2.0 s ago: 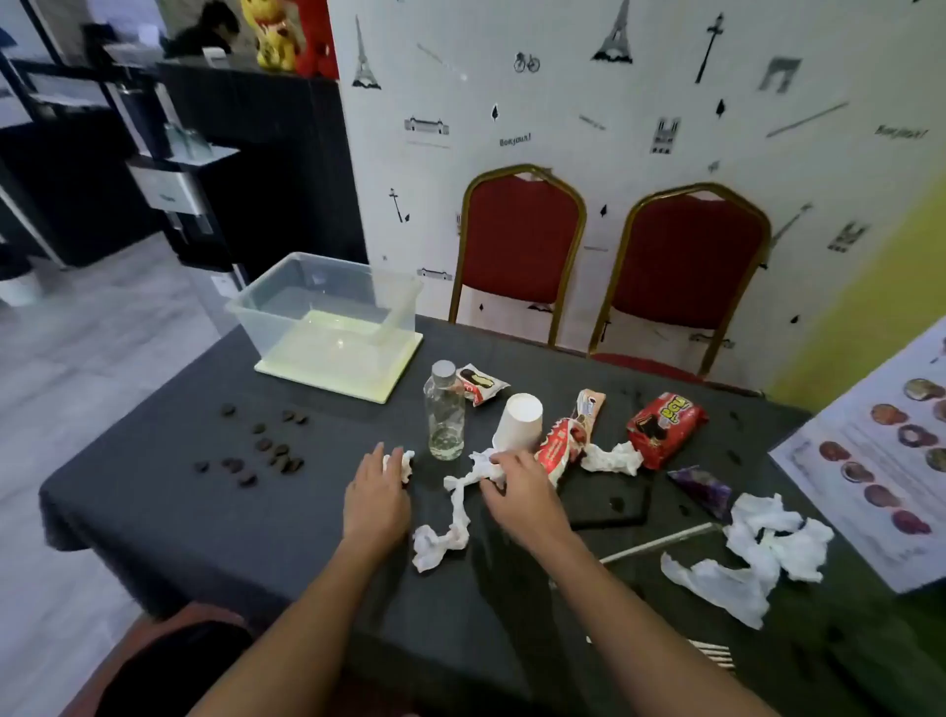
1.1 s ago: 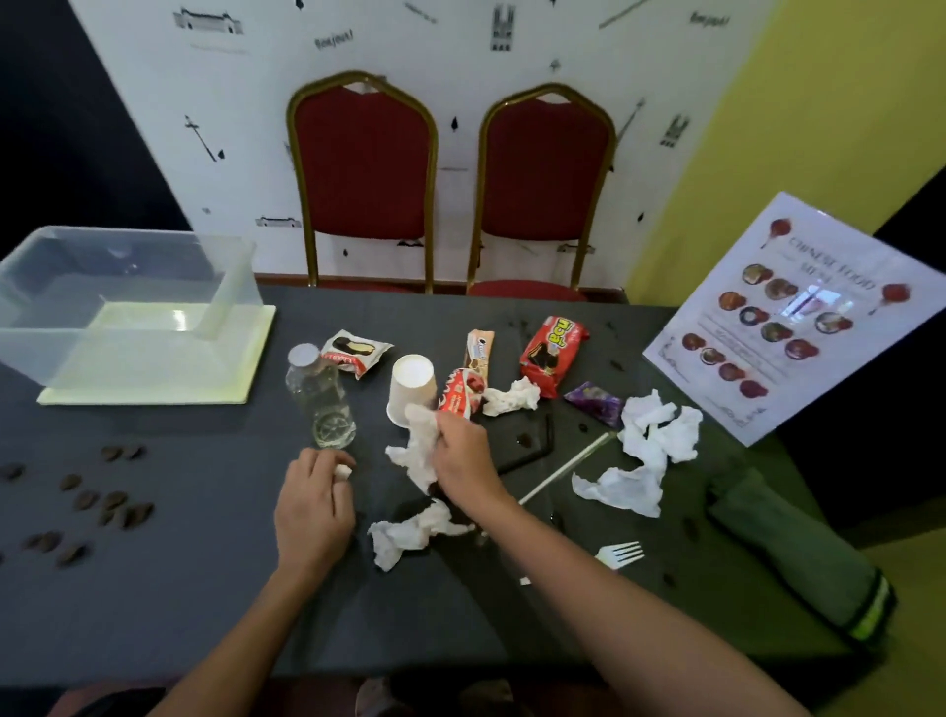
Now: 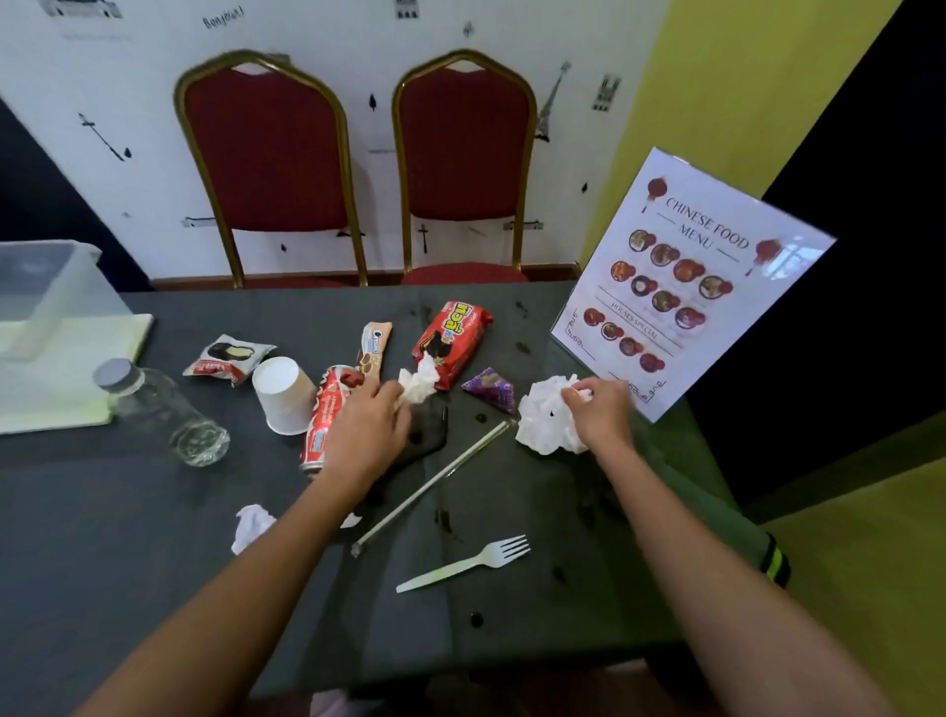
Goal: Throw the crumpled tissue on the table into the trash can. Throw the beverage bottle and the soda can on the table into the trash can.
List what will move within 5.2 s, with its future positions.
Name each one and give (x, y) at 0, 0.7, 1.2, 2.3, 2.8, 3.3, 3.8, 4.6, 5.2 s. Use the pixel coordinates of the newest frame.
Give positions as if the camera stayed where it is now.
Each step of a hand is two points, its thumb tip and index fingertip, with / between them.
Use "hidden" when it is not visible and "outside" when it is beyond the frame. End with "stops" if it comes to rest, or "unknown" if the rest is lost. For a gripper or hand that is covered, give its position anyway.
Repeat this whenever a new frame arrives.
crumpled white tissue: (548, 412) (529, 421) (474, 348) outside outside hidden hidden hidden hidden
long twisted white tissue: (257, 526) (270, 537) (281, 534) outside outside hidden hidden hidden hidden
crumpled white tissue: (418, 381) (315, 541) hidden hidden hidden hidden hidden hidden hidden
large crumpled white tissues: (548, 420) (529, 422) (475, 348) outside outside hidden hidden hidden hidden
left hand: (406, 403)/(399, 398) (327, 557)/(306, 538) (296, 561)/(276, 515) outside outside outside outside (243, 466)/(249, 421) (192, 448)/(141, 444)
right hand: (566, 388)/(571, 390) (542, 388)/(544, 388) (476, 306)/(481, 316) outside outside outside outside (336, 445)/(353, 412) (298, 426)/(352, 387)

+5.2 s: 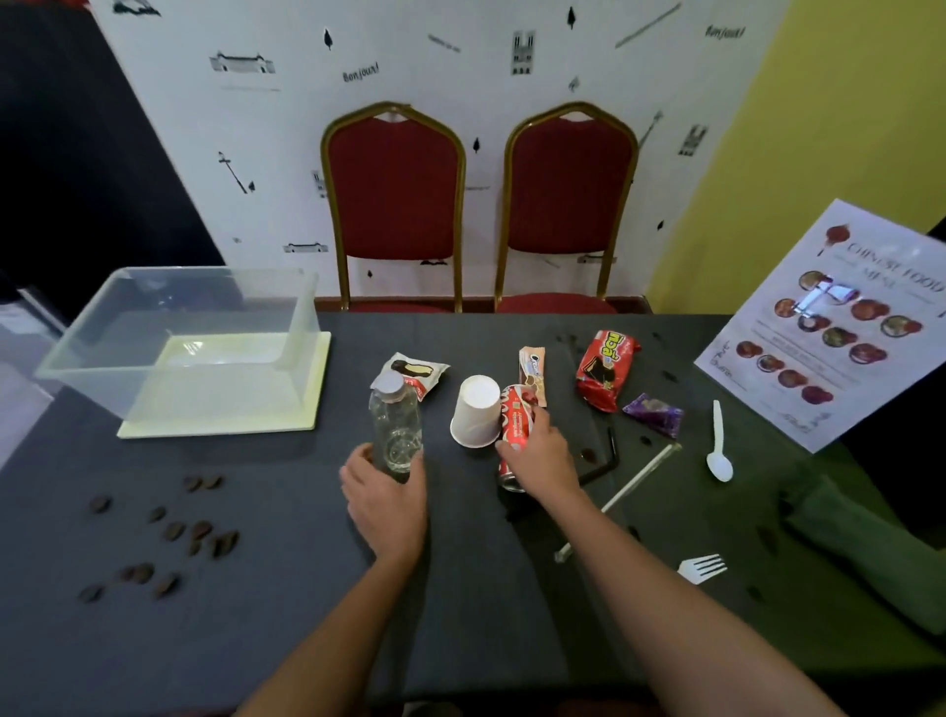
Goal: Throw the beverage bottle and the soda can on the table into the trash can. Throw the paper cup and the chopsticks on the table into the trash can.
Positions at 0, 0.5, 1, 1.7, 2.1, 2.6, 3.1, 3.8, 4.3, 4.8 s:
clear beverage bottle: (396, 423) (350, 419) outside outside outside hidden hidden hidden hidden hidden
red Coca-Cola can: (516, 435) (523, 376) (142, 693) outside hidden hidden hidden hidden hidden hidden
white wrapped chopsticks: (618, 498) (618, 498) (618, 498) (618, 498) (618, 498) (618, 498) (618, 498) (613, 502) (608, 495) (586, 486)
black bent straw: (594, 473) (594, 473) (594, 473) (594, 473) (594, 473) (594, 473) (594, 473) (594, 473) (594, 473) (568, 494)
left hand: (419, 455)/(373, 449) (385, 446)/(338, 427) outside outside outside outside (290, 559)/(247, 510) (502, 415)/(484, 364) (485, 420)/(483, 384) (487, 422)/(482, 388)
right hand: (498, 441)/(538, 407) (514, 393)/(548, 366) outside/(174, 634) outside outside outside (343, 533)/(349, 471) (628, 494)/(627, 498) (611, 472)/(625, 485) (582, 461)/(604, 472)

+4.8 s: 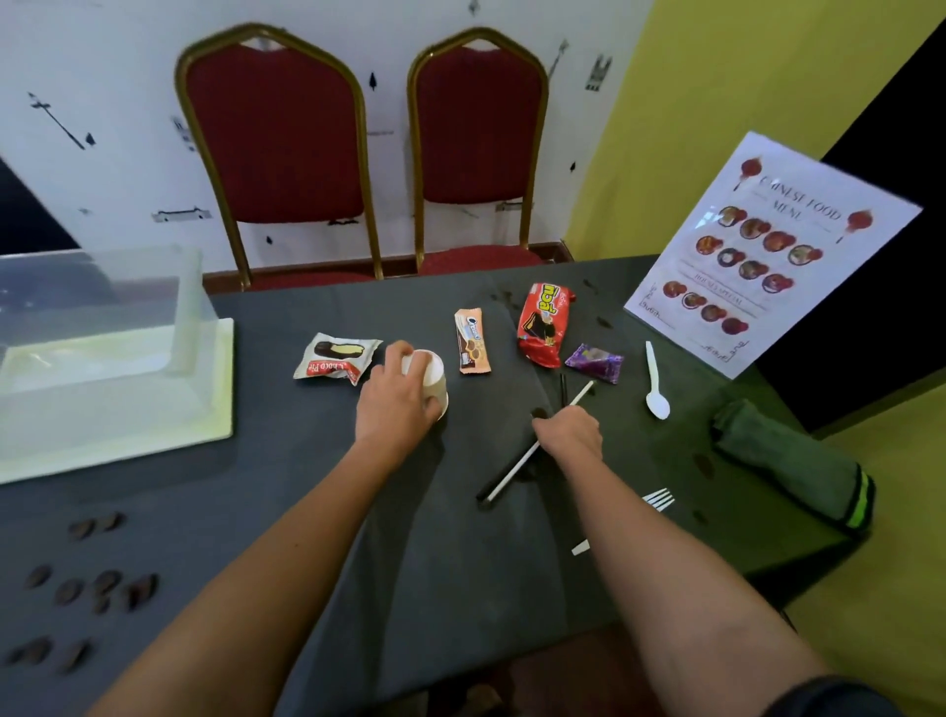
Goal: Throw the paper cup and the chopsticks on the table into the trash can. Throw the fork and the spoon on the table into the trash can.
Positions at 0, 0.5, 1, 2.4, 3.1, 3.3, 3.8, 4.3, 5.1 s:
white paper cup: (429, 383) (384, 372) outside hidden hidden hidden hidden hidden outside
white wrapped chopsticks: (540, 442) (492, 366) (161, 636) outside stops
black bent straw: (525, 455) (490, 371) (143, 697) hidden hidden hidden hidden hidden hidden
white plastic fork: (645, 509) (645, 509) (645, 509) (645, 509) (645, 509) (645, 509) (645, 477) (540, 444) outside
white plastic spoon: (655, 383) (655, 383) (655, 383) (655, 383) (655, 383) (655, 383) (655, 383) (663, 356) (360, 602)
left hand: (434, 396)/(423, 360) (395, 407)/(356, 359) outside outside (513, 527)/(509, 482) (611, 524)/(604, 503) (617, 494)/(605, 484) (522, 487)/(524, 485) outside
right hand: (535, 419)/(556, 426) (496, 363)/(501, 385) outside outside (565, 482)/(556, 436) (659, 472)/(647, 439) (701, 413)/(690, 405) (643, 385)/(648, 374) (361, 632)/(340, 599)

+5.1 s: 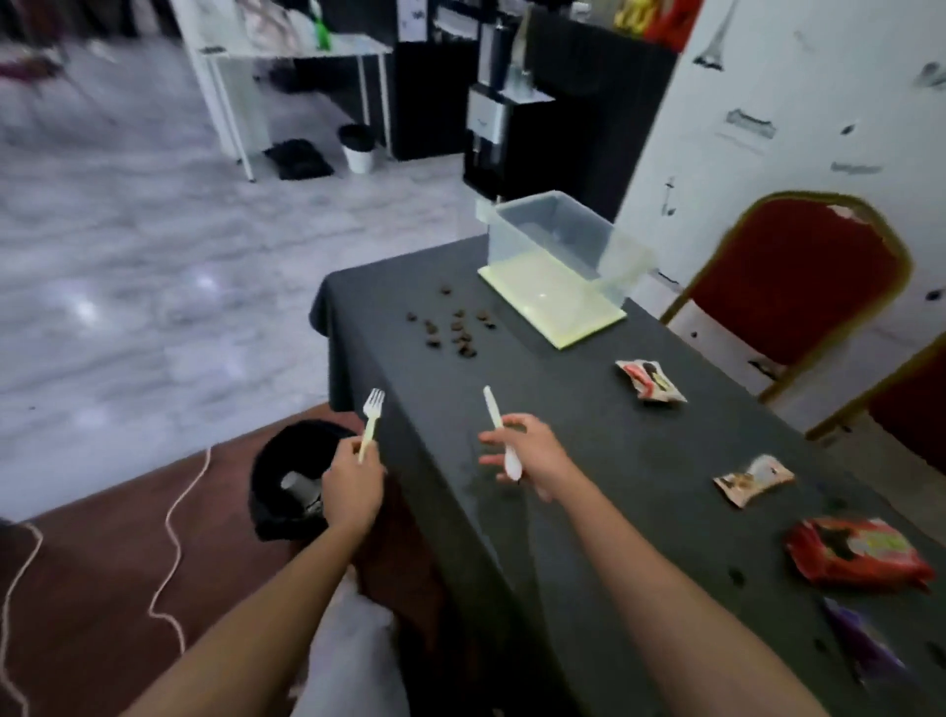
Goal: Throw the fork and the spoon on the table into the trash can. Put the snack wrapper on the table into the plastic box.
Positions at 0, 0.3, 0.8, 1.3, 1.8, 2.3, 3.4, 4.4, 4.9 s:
white plastic fork: (370, 423) (264, 420) (262, 439) (273, 416) hidden hidden hidden hidden hidden
white plastic spoon: (501, 433) (354, 420) (306, 423) hidden hidden hidden hidden hidden hidden
clear plastic box: (565, 260) (565, 260) (565, 260) (565, 260) (565, 260) (565, 260) (547, 259) (554, 385) (561, 401)
left hand: (369, 444)/(374, 448) (257, 445)/(275, 459) (255, 451)/(267, 457) (257, 418)/(266, 432) (359, 345)/(355, 327) (473, 299)/(476, 276) (492, 210)/(501, 213) (510, 297)/(487, 318) (505, 298)/(502, 307)
right hand: (487, 438)/(498, 421) (354, 420)/(348, 417) (318, 432)/(317, 430) (306, 396)/(307, 392) (404, 339)/(404, 318) (541, 325)/(561, 298) (595, 263)/(600, 269) (687, 395)/(673, 431) (691, 389)/(688, 381)

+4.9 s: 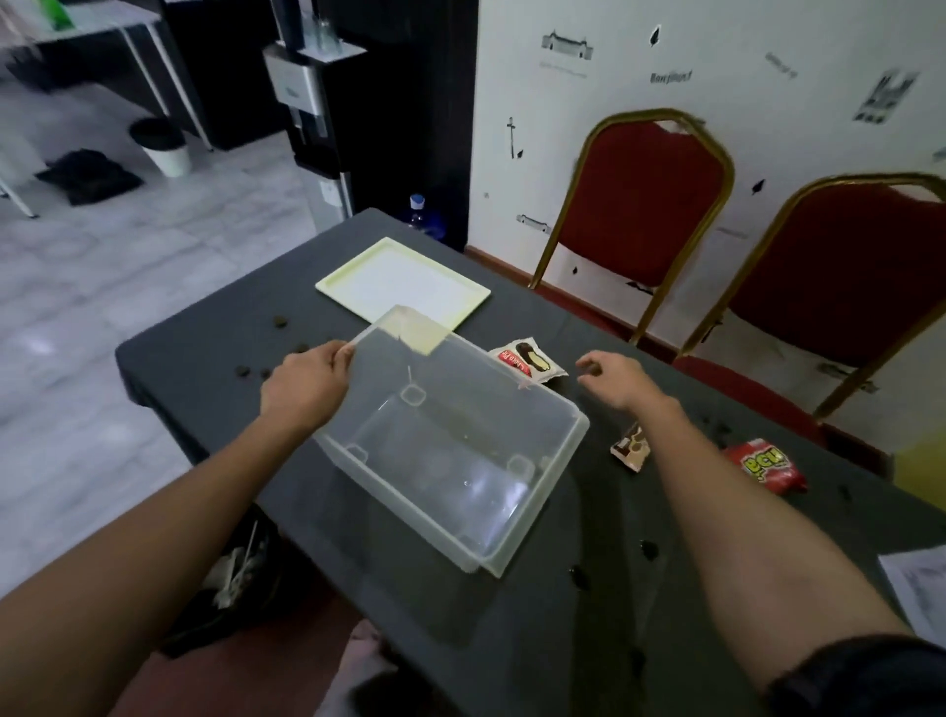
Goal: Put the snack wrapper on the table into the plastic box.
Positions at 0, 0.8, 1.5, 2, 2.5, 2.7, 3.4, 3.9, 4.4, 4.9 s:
clear plastic box: (448, 436) (453, 442) (427, 427) stops
white and red Choco Pie packet: (528, 361) (462, 306) (397, 409) (408, 413) stops
beige wafer packet: (633, 446) (633, 446) (633, 446) (633, 446) (660, 419) (646, 417) (361, 438) (362, 439) (377, 451) (377, 451)
red snack packet: (766, 467) (766, 467) (766, 467) (766, 467) (766, 467) (766, 467) (766, 467) (766, 467) (766, 467) (745, 473)
left hand: (346, 340)/(350, 346) (346, 345)/(355, 329) (340, 341)/(353, 322) (440, 348)/(441, 305) (529, 388)/(540, 351) (493, 368)/(504, 329) (366, 355)/(369, 313) (357, 350)/(365, 312) (561, 405)/(567, 364) (565, 409)/(579, 369)
right hand: (580, 375)/(576, 364) (469, 302)/(462, 291) (393, 441)/(398, 392) (593, 337)/(572, 346) (617, 436)/(648, 424) (624, 415)/(637, 421) (383, 458)/(382, 443) (384, 453)/(372, 418) (691, 416)/(712, 398) (690, 451)/(769, 454)

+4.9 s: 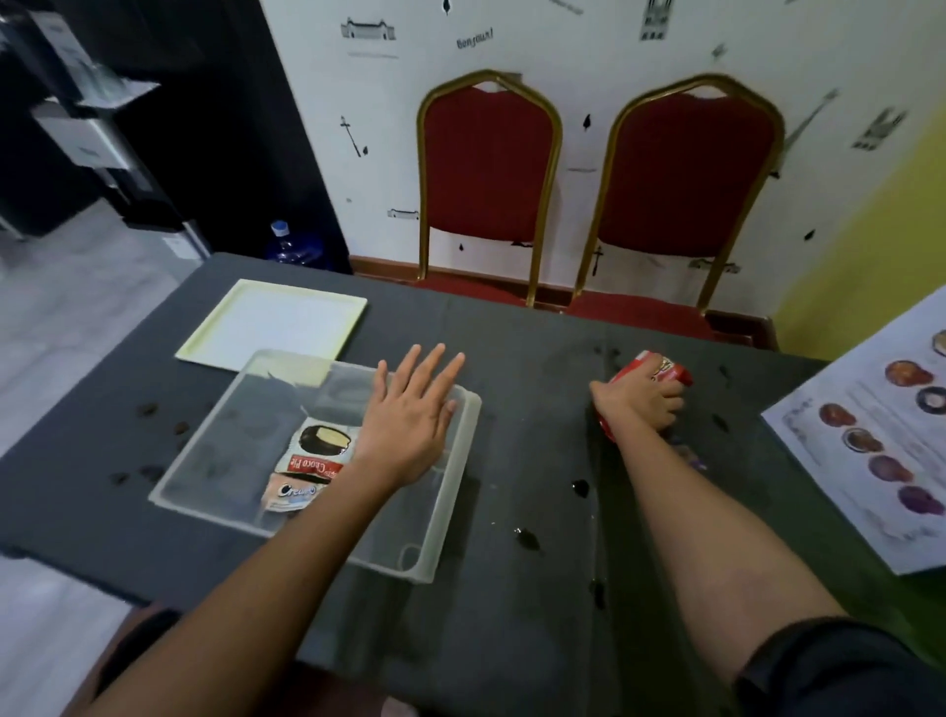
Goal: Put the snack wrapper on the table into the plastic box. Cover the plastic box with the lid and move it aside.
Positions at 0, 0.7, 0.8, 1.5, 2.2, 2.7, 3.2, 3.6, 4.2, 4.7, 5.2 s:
red snack packet: (645, 387) (386, 375) (373, 435) (399, 455) (388, 459) stops
small purple snack packet: (689, 458) (689, 458) (689, 458) (689, 458) (662, 449) (569, 363) (389, 523) (382, 513) stops
left hand: (454, 396)/(457, 352) (260, 422)/(243, 369) (262, 424)/(236, 369) (253, 419)/(231, 371) (482, 416)/(476, 360) (435, 402)/(422, 352) (262, 427)/(237, 374) (259, 426)/(235, 376) (263, 422)/(241, 376) (239, 389)/(246, 365) (270, 378)/(283, 367)
right hand: (592, 386)/(656, 364) (366, 385)/(363, 335) (345, 457)/(337, 408) (395, 509)/(368, 434) (672, 470)/(683, 437) (570, 372)/(578, 359) (371, 531)/(386, 523) (355, 482)/(373, 472) (351, 402)/(377, 339) (359, 385)/(394, 347) (359, 393)/(405, 359)

